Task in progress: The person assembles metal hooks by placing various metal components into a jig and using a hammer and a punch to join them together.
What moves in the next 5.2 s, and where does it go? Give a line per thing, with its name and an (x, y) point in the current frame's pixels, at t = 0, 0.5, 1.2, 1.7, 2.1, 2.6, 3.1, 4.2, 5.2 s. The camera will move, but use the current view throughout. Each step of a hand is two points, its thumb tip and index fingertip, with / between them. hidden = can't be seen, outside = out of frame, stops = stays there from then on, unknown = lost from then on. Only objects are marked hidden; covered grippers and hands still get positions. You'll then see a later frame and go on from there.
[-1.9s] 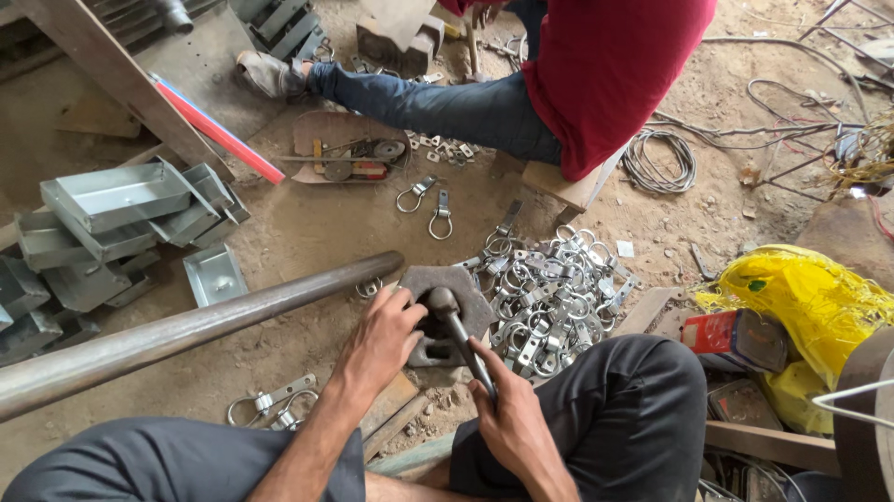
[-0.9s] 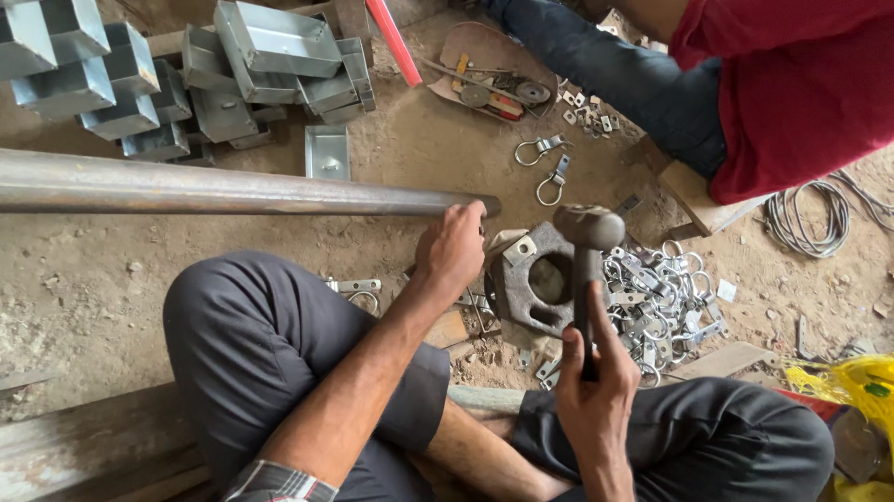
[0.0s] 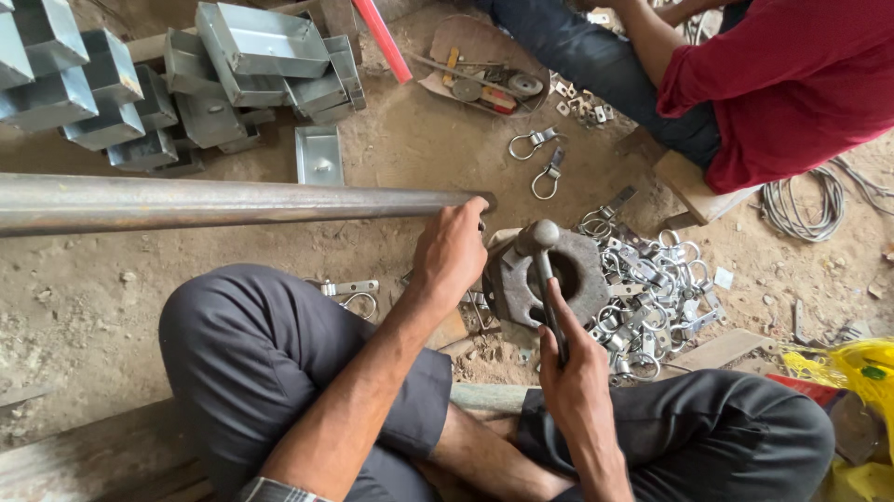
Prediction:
ball-peen hammer: (546, 279) (551, 283) (545, 299) (572, 291) (549, 311) (548, 322) (550, 334) stops
steel punch: hidden (471, 211) (462, 212) (488, 240) (484, 240) (496, 239) (509, 234) hidden hidden
metal hook with ring and bracket: (503, 241) (511, 260) (511, 260) (514, 250) (509, 238) (519, 233) (536, 239) (572, 282) (563, 280)
left hand: (470, 228)/(482, 204) (469, 212)/(474, 193) (469, 213)/(480, 187) (515, 254)/(495, 234) (496, 245)/(490, 233) (516, 241)/(512, 232) (540, 238)/(531, 236) (572, 305)/(569, 287) (570, 309)/(562, 283)
right hand: (544, 328)/(556, 274) (543, 337)/(555, 282) (538, 337)/(553, 285) (557, 347)/(576, 301) (540, 360)/(558, 319) (576, 338)/(561, 317) (661, 319)/(626, 288) (592, 293)/(590, 284) (584, 291)/(584, 277)

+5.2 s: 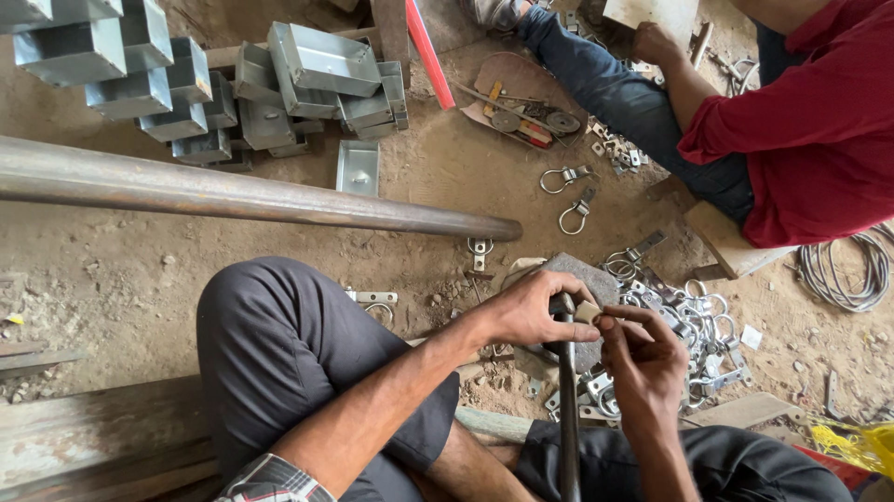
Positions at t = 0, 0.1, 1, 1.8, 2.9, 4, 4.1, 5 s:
steel punch: hidden hidden (523, 278) (537, 282) (534, 279) (515, 263) (515, 259) (511, 255)
metal hook with ring and bracket: (585, 312) (583, 306) (551, 280) (568, 287) (566, 279) (547, 269) (546, 263) (538, 270)
left hand: (589, 342)/(582, 315) (589, 332)/(584, 313) (555, 295)/(548, 279) (568, 300)/(565, 285) (565, 291)/(558, 276) (541, 258)/(538, 250) (539, 261)/(537, 250) (539, 247)/(532, 237)
right hand: (604, 326)/(605, 311) (603, 317)/(600, 307) (626, 308)/(626, 289) (663, 341)/(646, 278) (665, 356)/(648, 313) (664, 311)/(657, 311) (634, 336)/(627, 339) (693, 277)/(675, 263)

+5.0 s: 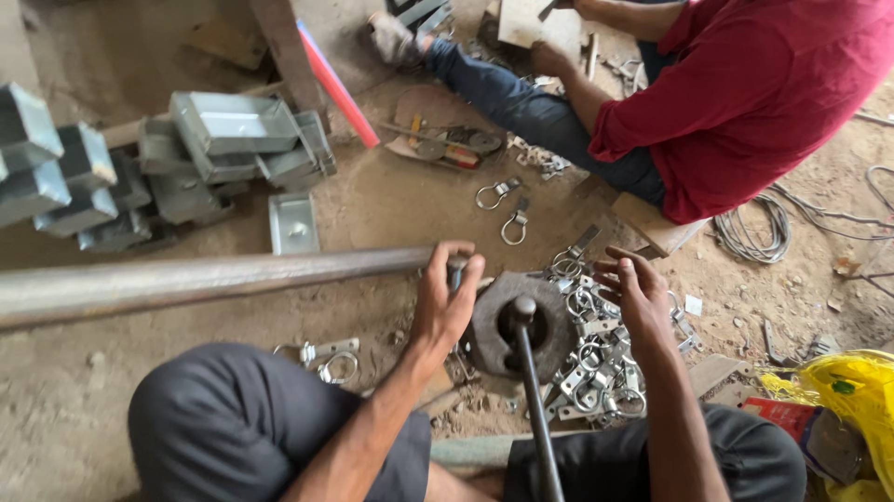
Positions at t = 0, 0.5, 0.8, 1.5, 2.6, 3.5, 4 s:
steel punch: (455, 273) (500, 299) (503, 295) (513, 291) (500, 292) (497, 276) (499, 285)
left hand: (480, 260)/(473, 251) (529, 305)/(528, 295) (522, 299)/(516, 282) (524, 303)/(515, 282) (516, 303)/(506, 283) (502, 298)/(496, 277) (502, 299)/(493, 289)
right hand: (626, 259)/(610, 249) (509, 378)/(535, 315) (520, 381)/(531, 321) (507, 390)/(532, 329) (504, 396)/(528, 329) (508, 395)/(532, 328) (527, 390)/(534, 343)

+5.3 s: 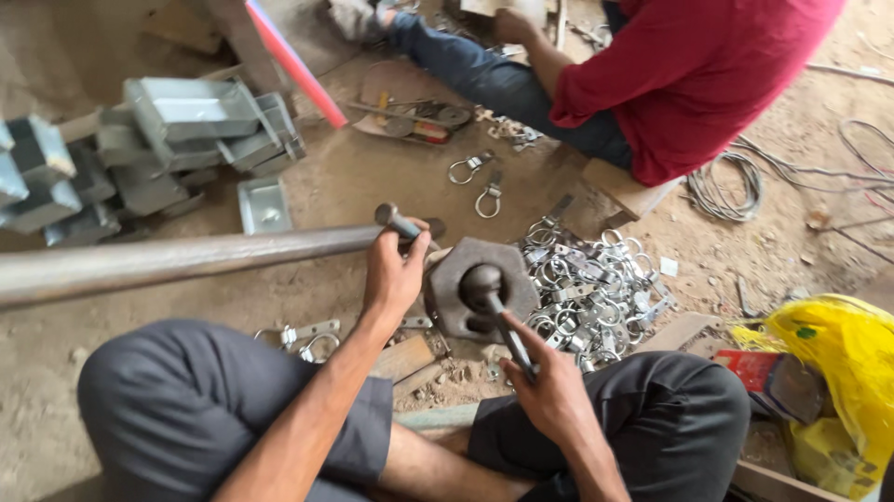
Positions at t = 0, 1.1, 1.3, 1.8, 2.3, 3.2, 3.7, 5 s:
ball-peen hammer: (503, 321) (498, 314) (499, 313) (495, 314) (492, 313) (508, 270) (510, 296) (559, 260)
steel punch: (400, 223) (443, 220) (450, 226) (457, 237) (461, 239) (449, 240) (417, 220) (456, 242)
left hand: (427, 233)/(424, 230) (450, 238)/(455, 215) (458, 245)/(460, 225) (466, 253)/(459, 231) (467, 252)/(455, 224) (464, 254)/(462, 241) (436, 231)/(432, 214) (464, 254)/(461, 231)
right hand: (502, 363)/(505, 307) (504, 358)/(507, 305) (504, 360)/(507, 309) (498, 356)/(500, 304) (497, 354)/(497, 303) (514, 325)/(525, 272) (512, 346)/(521, 295) (548, 329)/(572, 276)

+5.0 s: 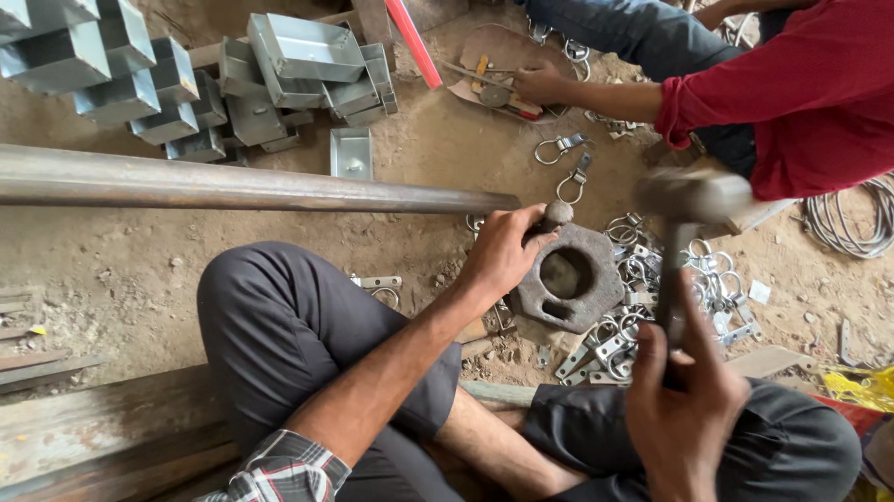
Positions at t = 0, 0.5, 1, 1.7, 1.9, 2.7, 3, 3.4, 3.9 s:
ball-peen hammer: (677, 258) (587, 266) (606, 281) (604, 272) (686, 259) (645, 283) (633, 278) stops
steel punch: (549, 220) (540, 212) (533, 206) (546, 221) (553, 221) (529, 199) stops
left hand: (556, 235)/(556, 210) (550, 230)/(550, 219) (545, 224)/(545, 209) (553, 236)/(554, 215) (556, 236)/(556, 216) (543, 217)/(546, 200) stops
right hand: (648, 328)/(687, 277) (583, 327)/(607, 273) (597, 335)/(621, 293) (595, 329)/(618, 285) (660, 330)/(706, 281) (621, 339)/(660, 298) (614, 334)/(647, 293) stops

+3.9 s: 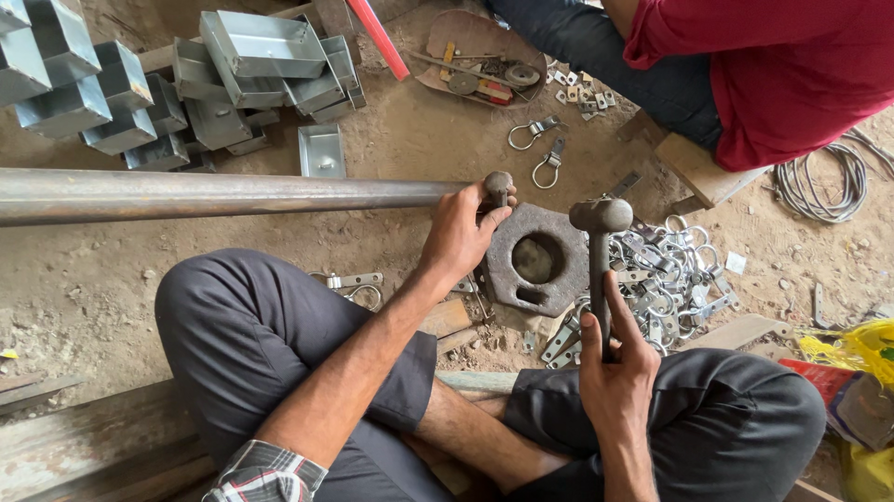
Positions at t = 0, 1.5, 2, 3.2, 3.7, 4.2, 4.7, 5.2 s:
ball-peen hammer: (599, 258) (605, 269) (597, 266) (592, 269) (591, 275) (593, 272) (591, 266) (675, 227)
steel punch: (497, 192) (499, 188) (502, 197) (499, 200) (496, 188) (498, 195) (504, 199) (518, 207)
left hand: (509, 210)/(509, 194) (513, 206)/(512, 192) (515, 217)/(515, 197) (516, 215)/(515, 201) (512, 208)/(509, 187) (516, 214)/(510, 194) (520, 216)/(511, 194) (529, 219)/(525, 198)
right hand: (584, 315)/(615, 272) (590, 321)/(619, 279) (583, 317)/(609, 275) (574, 329)/(608, 280) (579, 327)/(603, 284) (582, 325)/(608, 281) (578, 319)/(603, 276) (640, 325)/(692, 269)

